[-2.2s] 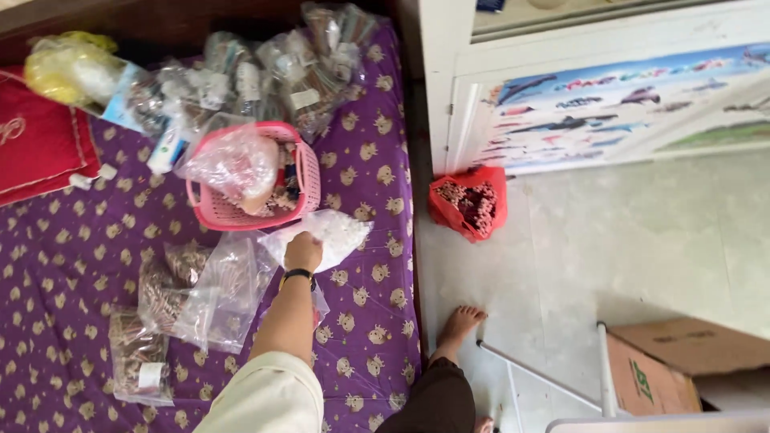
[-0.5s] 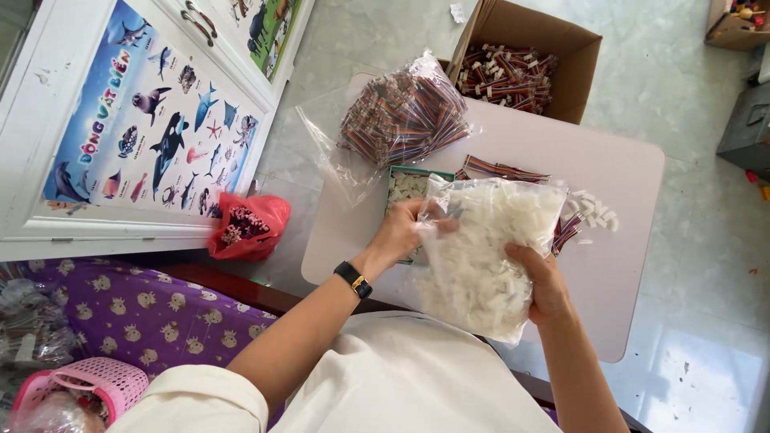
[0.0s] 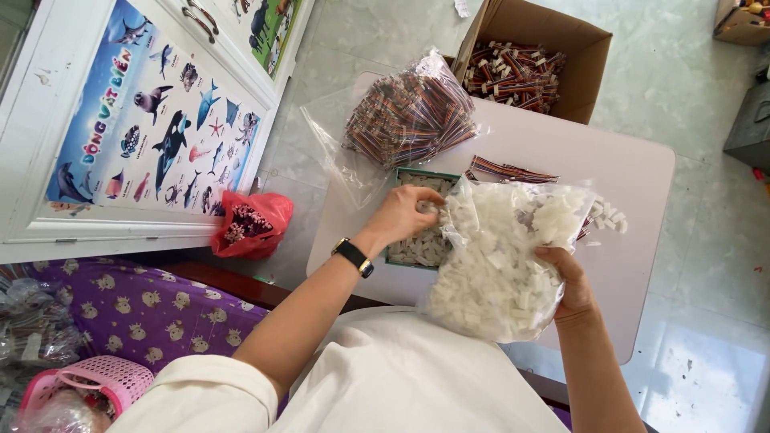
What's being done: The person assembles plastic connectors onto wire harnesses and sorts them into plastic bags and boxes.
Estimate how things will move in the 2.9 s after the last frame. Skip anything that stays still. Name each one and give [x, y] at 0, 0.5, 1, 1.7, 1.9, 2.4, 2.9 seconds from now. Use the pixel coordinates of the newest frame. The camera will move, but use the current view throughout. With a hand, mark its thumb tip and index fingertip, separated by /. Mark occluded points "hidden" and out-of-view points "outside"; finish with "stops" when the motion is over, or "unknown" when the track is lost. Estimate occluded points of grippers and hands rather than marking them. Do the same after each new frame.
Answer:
clear bag of white connectors: [503, 259] [495, 262] [505, 263] [515, 259] [501, 252] [478, 251] outside
left hand: [435, 218]/[442, 204] [468, 242]/[464, 193] [434, 215]/[433, 205] [441, 206]/[430, 189] [453, 220]/[460, 205] [468, 218]/[473, 207] outside
right hand: [539, 253]/[521, 229] [539, 253]/[516, 224] [547, 257]/[523, 215] [562, 259]/[538, 203] [558, 253]/[531, 206] [491, 226]/[456, 205] outside

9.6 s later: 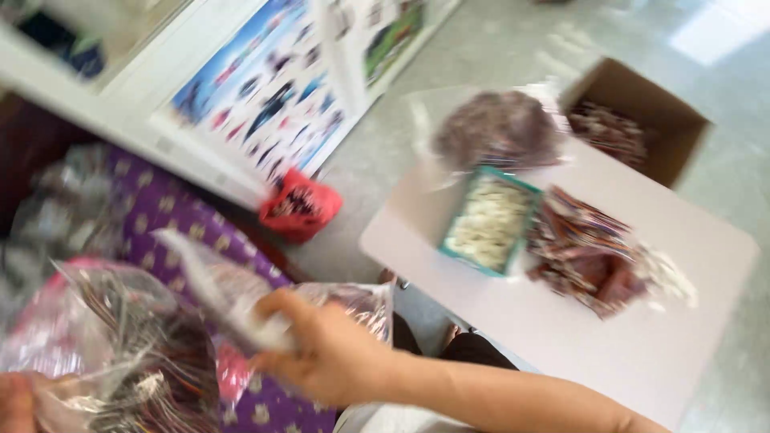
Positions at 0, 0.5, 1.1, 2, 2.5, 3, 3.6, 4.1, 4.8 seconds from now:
clear bag of colored wires: [283, 307] outside outside outside outside hidden hidden hidden hidden
handful of white plastic connectors: [665, 277] [665, 277] [665, 277] [665, 277] [665, 277] [665, 277] [745, 250] [745, 265] [745, 286]
right hand: [262, 370]/[264, 316] outside outside outside outside outside [718, 262]/[721, 246] [717, 255]/[721, 272] [721, 248]/[720, 282]

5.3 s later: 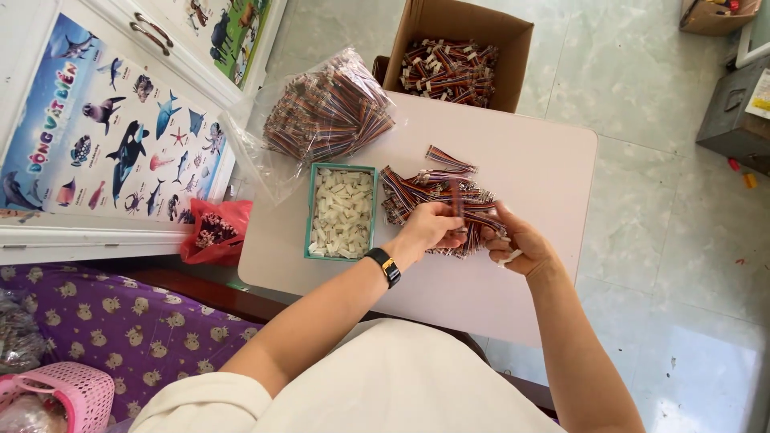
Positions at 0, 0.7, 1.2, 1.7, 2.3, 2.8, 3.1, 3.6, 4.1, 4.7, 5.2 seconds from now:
multicolored wire harness: [457, 204] [472, 211] [438, 220] [418, 260] [406, 258] [409, 250] [394, 257] [397, 254] [393, 249] [414, 239] [421, 237]
handful of white plastic connectors: [507, 249] [491, 234] [486, 237] [481, 241] [465, 246] [452, 249] [445, 244] [471, 258] [470, 243] stops
left hand: [463, 220]/[464, 221] [476, 221]/[480, 225] [443, 212]/[455, 213] [440, 244]/[447, 251] [423, 248]/[431, 254] [425, 251]/[436, 255] [422, 247]/[423, 257] [425, 247]/[422, 259] [426, 243]/[425, 253] [435, 242]/[431, 251] [428, 240]/[425, 253]
right hand: [502, 204]/[486, 219] [502, 215]/[491, 207] [453, 243]/[447, 249] [455, 219]/[443, 232] [451, 228]/[434, 216] [445, 238]/[432, 243] [450, 236]/[435, 230] [453, 243]/[444, 233] [450, 239]/[440, 232] [443, 237]/[441, 231] [450, 237]/[446, 231]

